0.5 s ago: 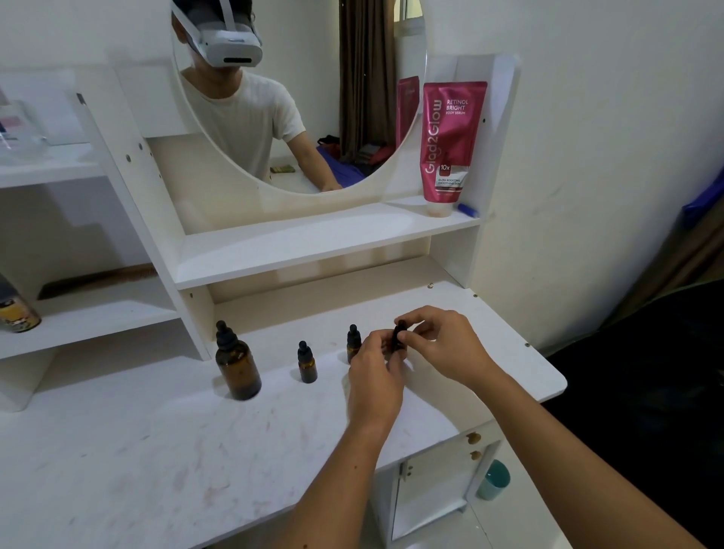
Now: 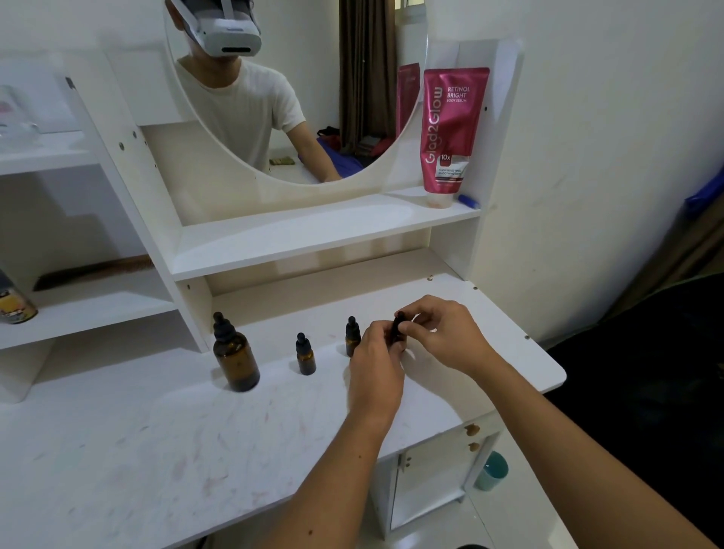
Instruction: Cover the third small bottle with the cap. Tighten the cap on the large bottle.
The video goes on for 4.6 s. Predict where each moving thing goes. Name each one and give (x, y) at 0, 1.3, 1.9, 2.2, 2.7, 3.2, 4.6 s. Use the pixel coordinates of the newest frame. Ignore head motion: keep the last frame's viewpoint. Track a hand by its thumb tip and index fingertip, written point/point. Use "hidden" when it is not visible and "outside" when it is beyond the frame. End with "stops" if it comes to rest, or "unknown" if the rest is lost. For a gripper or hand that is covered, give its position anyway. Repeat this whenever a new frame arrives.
left hand: (397, 339)/(394, 327) (368, 392)/(351, 365) (250, 396)/(212, 378) (245, 379)/(219, 352) (242, 376)/(227, 357) stops
right hand: (404, 325)/(400, 318) (377, 316)/(385, 294) (224, 342)/(229, 312) (229, 327)/(228, 311) (218, 327)/(224, 308) (207, 332)/(227, 314) (222, 330)/(224, 311)

